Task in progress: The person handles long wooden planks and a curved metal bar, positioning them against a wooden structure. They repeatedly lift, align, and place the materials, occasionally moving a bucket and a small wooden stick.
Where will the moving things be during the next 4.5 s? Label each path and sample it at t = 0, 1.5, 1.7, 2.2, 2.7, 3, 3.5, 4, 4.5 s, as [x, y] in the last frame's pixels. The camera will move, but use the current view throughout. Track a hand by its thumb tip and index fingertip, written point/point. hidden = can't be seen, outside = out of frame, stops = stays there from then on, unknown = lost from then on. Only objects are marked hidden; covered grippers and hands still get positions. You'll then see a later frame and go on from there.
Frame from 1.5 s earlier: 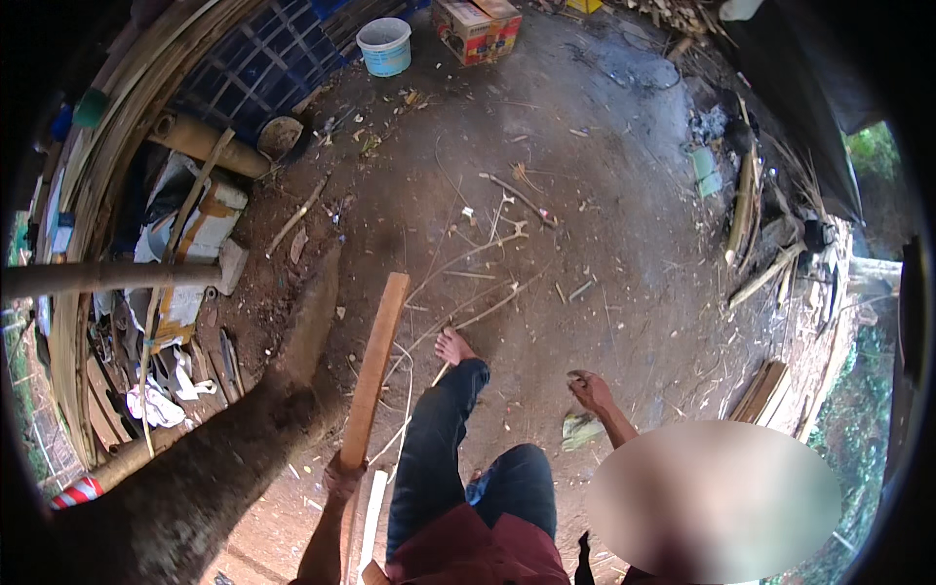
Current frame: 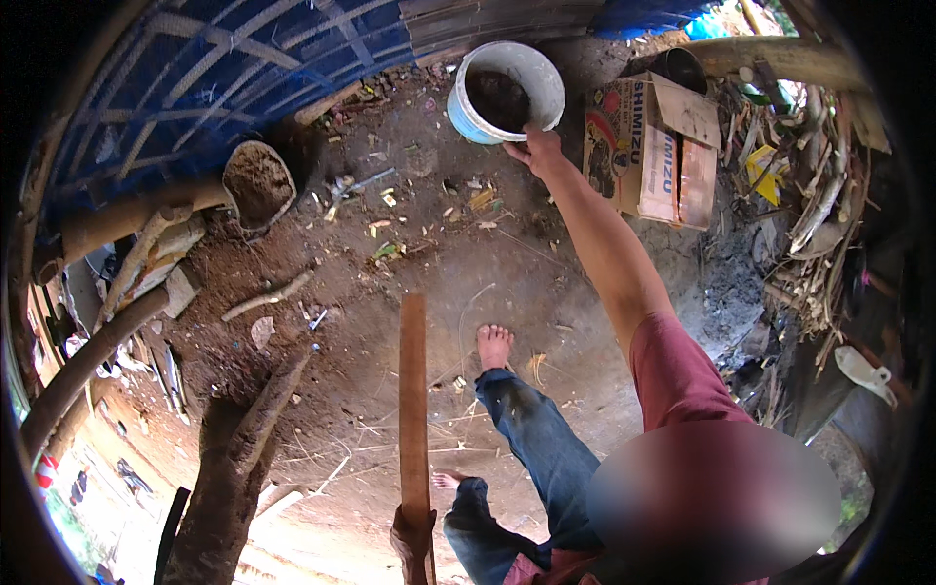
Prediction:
reddish-brown wooden plank: [415, 468] outside [450, 579] [403, 583] outside outside [221, 565] [201, 543] [191, 525]
white and blue plastic bucket: [506, 94] outside outside outside [238, 582] [207, 571] [177, 506] [166, 467] [163, 463]
left hand: [433, 515]/[409, 508] outside outside/[473, 582] outside outside outside [227, 574]/[228, 566] [214, 563]/[212, 556] [201, 548]/[200, 542]
right hand: [522, 124]/[521, 125] [394, 562]/[385, 543] [370, 563]/[362, 547] [312, 570]/[306, 558] [256, 572]/[248, 559] [223, 562]/[220, 551] [198, 496]/[200, 489] [187, 461]/[190, 454] [192, 462]/[201, 460]

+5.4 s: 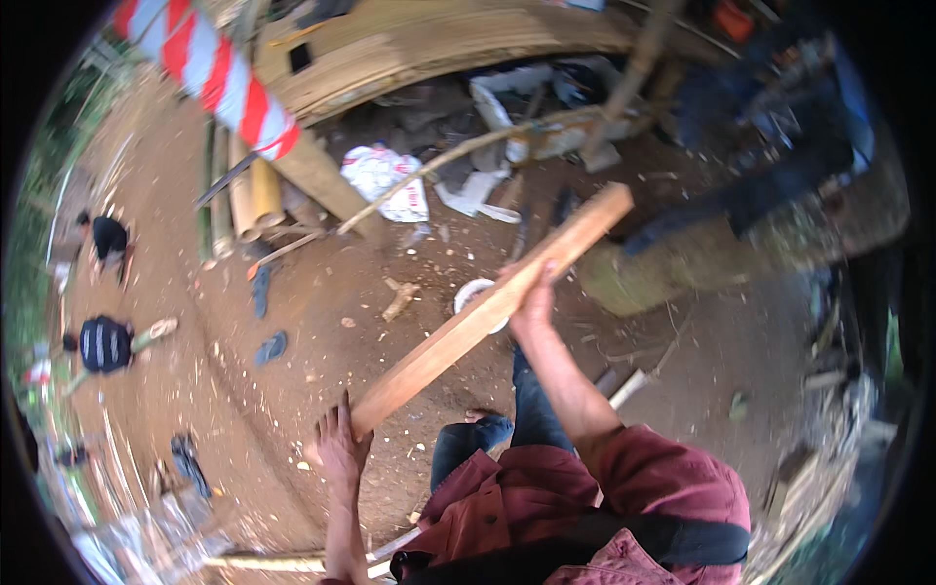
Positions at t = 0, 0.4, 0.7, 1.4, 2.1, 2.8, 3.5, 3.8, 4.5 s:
reddish-brown wooden plank: [471, 322] [509, 245] [519, 204] [487, 231] [512, 131] [471, 91] [448, 68] [460, 70] [459, 62]
left hand: [371, 434]/[345, 394] [378, 336]/[345, 309] [366, 299]/[360, 291] [333, 330]/[341, 310] [292, 133]/[242, 155] [286, 116]/[238, 136] [287, 124]/[240, 142] [332, 121]/[326, 98] [323, 116]/[316, 97]
right hand: [557, 262]/[521, 265] [640, 191]/[605, 183] [646, 153]/[617, 149] [563, 184]/[554, 194] [583, 113]/[574, 119] [531, 66]/[526, 72] [488, 59]/[490, 63] [486, 55]/[487, 57] [487, 54]/[485, 46]

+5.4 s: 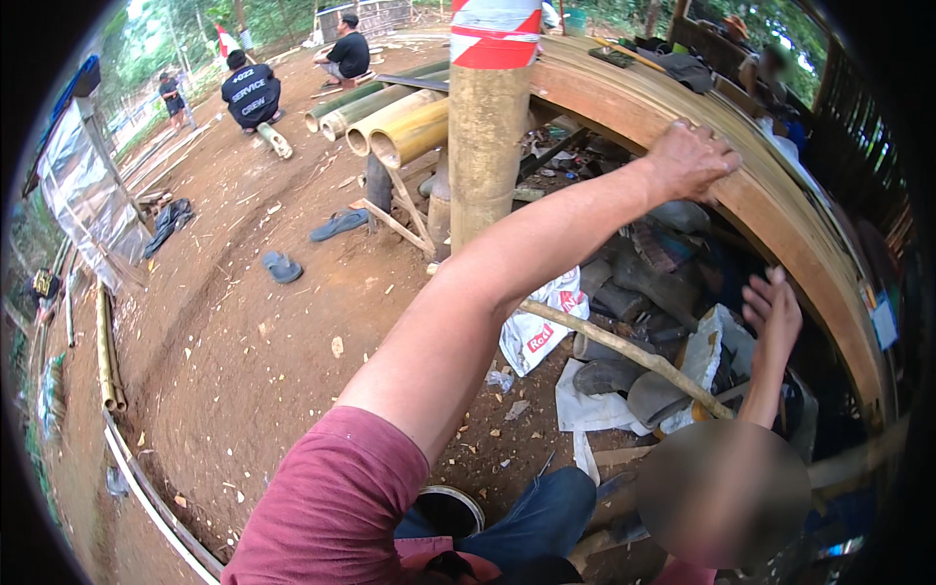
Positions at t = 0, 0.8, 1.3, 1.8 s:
left hand: [711, 201]/[724, 159] [663, 158]/[683, 110] [545, 103]/[551, 42] [533, 93]/[553, 62]
right hand: [774, 274]/[769, 272] [789, 260]/[800, 213] [783, 260]/[796, 211] [781, 254]/[798, 212]

